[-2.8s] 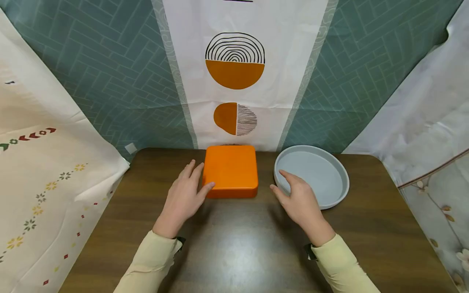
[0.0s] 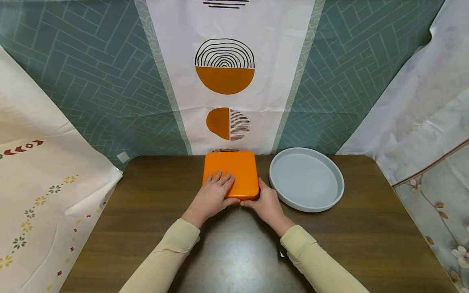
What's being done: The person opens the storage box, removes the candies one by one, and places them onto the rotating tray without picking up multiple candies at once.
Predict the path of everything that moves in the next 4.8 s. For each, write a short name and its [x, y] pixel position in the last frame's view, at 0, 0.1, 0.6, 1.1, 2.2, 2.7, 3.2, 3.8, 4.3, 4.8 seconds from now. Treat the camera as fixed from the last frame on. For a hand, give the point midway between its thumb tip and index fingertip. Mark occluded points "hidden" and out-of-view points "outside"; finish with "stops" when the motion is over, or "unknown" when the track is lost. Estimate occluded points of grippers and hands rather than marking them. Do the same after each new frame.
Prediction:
orange square lid: [231, 173] [231, 173] [231, 173] [231, 172] [226, 164] [223, 156] [219, 143] [190, 148] [172, 161] [173, 176]
left hand: [235, 190] [235, 190] [235, 189] [235, 187] [229, 176] [217, 166] [200, 155] [164, 143] [143, 152] [145, 168]

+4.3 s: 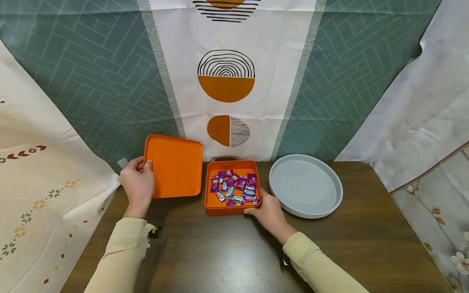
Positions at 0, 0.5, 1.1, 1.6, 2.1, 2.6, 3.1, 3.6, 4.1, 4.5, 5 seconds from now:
orange square lid: [173, 166] [174, 181] [180, 189] [180, 192] [180, 195] [180, 197] stops
left hand: [145, 157] [147, 173] [154, 182] [153, 187] [151, 194] [151, 197] [150, 196] [192, 175] [206, 186] [208, 188] [207, 190]

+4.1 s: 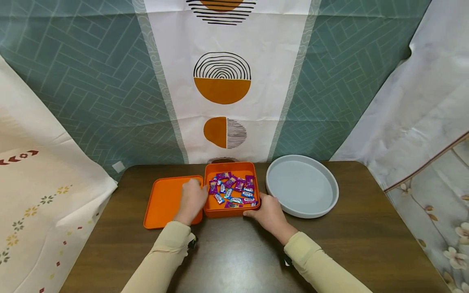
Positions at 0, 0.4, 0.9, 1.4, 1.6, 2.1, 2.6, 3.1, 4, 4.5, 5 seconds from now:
blue and white wrapped candy: [235, 200] [235, 200] [235, 200] [235, 200] [235, 200] [235, 200] [235, 200] [235, 200] [233, 204] [232, 195] [242, 181]
right hand: [246, 204] [247, 205] [248, 185] [236, 184] [237, 182] [226, 166] [230, 188] [233, 203] [235, 205] [233, 197] [243, 182]

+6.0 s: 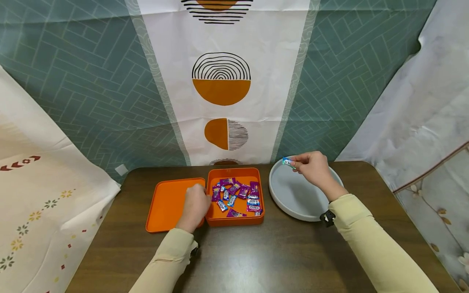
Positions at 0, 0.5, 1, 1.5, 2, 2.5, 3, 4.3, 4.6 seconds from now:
blue and white wrapped candy: [288, 162] [300, 171] [303, 180] [300, 182] [300, 182] [300, 182] hidden [300, 182] [300, 182]
right hand: [289, 162] [303, 173] [306, 181] [303, 183] [303, 182] [305, 181] [291, 174] [229, 206] [228, 212]

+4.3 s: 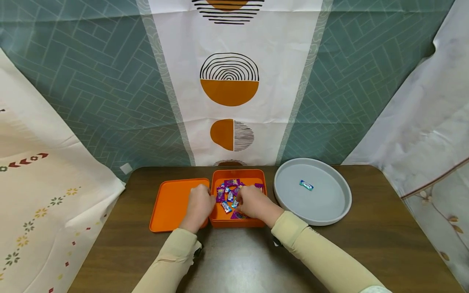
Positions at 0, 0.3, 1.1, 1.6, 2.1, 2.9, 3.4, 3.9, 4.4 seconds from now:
purple wrapped candy: [237, 216] [237, 216] [238, 211] [238, 210] [239, 197] [273, 173] [301, 164] [316, 170] [323, 175]
right hand: [234, 208] [233, 213] [237, 214] [237, 213] [238, 203] [271, 172] [299, 163] [315, 170] [322, 176]

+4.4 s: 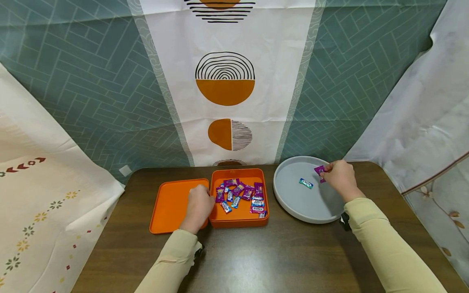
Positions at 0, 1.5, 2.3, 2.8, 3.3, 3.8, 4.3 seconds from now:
right hand: [321, 174] [320, 181] [317, 171] [280, 167] [247, 193] [244, 201] [244, 205]

